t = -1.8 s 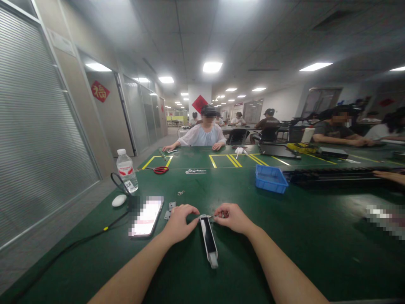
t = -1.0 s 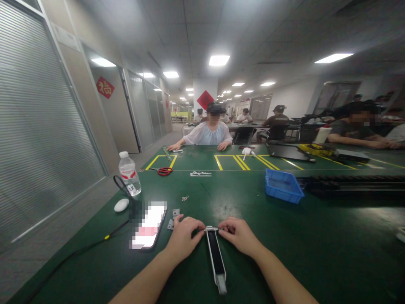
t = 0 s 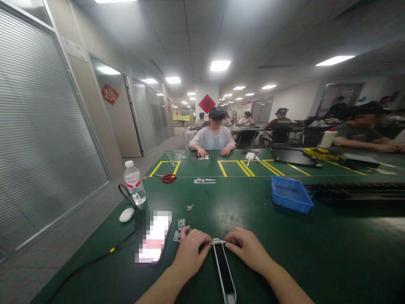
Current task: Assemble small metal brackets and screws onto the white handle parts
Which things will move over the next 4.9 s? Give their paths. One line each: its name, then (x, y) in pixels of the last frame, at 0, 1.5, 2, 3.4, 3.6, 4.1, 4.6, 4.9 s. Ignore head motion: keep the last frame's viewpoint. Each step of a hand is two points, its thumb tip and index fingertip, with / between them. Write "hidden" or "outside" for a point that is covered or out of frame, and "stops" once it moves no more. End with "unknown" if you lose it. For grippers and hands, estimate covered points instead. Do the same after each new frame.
small metal bracket: (177, 236) (177, 236) (177, 236) hidden (192, 230) (200, 245) (201, 242) (198, 244)
left hand: (208, 244)/(213, 245) (211, 248)/(213, 245) (213, 251)/(215, 245) (190, 240)/(194, 230) (195, 241)/(201, 228) (202, 241)/(206, 238) (200, 243)/(206, 238) (199, 254)/(209, 241)

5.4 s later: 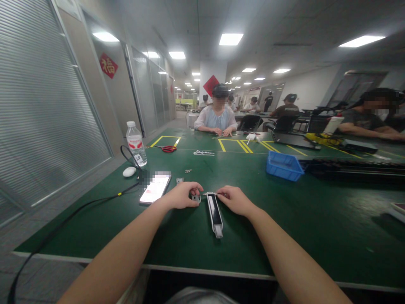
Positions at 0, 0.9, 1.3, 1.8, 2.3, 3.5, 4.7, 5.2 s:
left hand: (198, 204)/(204, 192) (200, 199)/(205, 193) (200, 199)/(205, 194) (200, 200)/(205, 196) (202, 199)/(205, 195) (203, 199)/(206, 194) (204, 201)/(209, 191) (202, 197)/(207, 186)

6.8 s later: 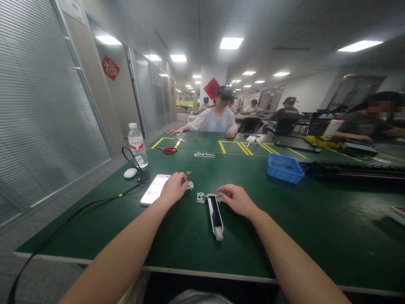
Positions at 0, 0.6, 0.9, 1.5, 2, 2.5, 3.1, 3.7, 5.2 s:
small metal bracket: (190, 185) (210, 191) (209, 192) (227, 188) (225, 195) (224, 196) (222, 195) stops
left hand: (187, 182)/(186, 183) (205, 189)/(210, 190) (206, 188)/(209, 188) (203, 192)/(204, 190) (202, 198)/(204, 196) stops
right hand: (222, 194)/(217, 193) (214, 192)/(210, 187) (210, 193)/(209, 186) (227, 186)/(227, 182) (225, 194)/(227, 190) (224, 195)/(225, 190) (223, 196)/(220, 194) (223, 198)/(218, 195) (221, 199)/(218, 198)

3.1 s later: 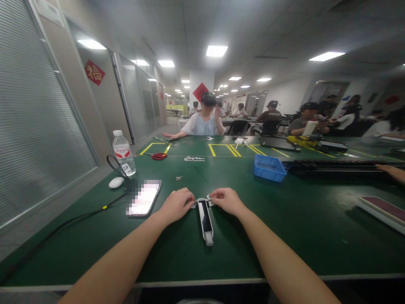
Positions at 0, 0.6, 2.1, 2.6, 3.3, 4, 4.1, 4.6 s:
left hand: (193, 202)/(194, 203) (193, 202)/(194, 203) (193, 204)/(194, 204) (183, 195)/(184, 191) (180, 198)/(183, 197) (178, 199)/(181, 194) (175, 199)/(181, 193) (177, 198)/(180, 198)

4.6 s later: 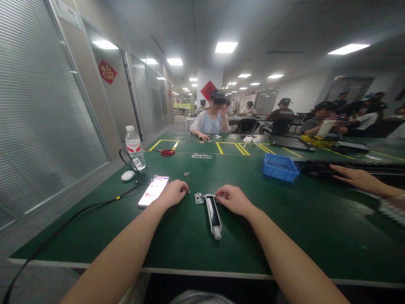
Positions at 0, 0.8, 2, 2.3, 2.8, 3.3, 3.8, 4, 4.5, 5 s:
small metal screw: (189, 191) (194, 189) (199, 191) (200, 191) (199, 191) (201, 196) stops
left hand: (185, 191)/(188, 192) (193, 191)/(196, 191) (196, 194)/(202, 191) (198, 195)/(204, 192) (197, 192)/(200, 192) (202, 198)/(200, 198) stops

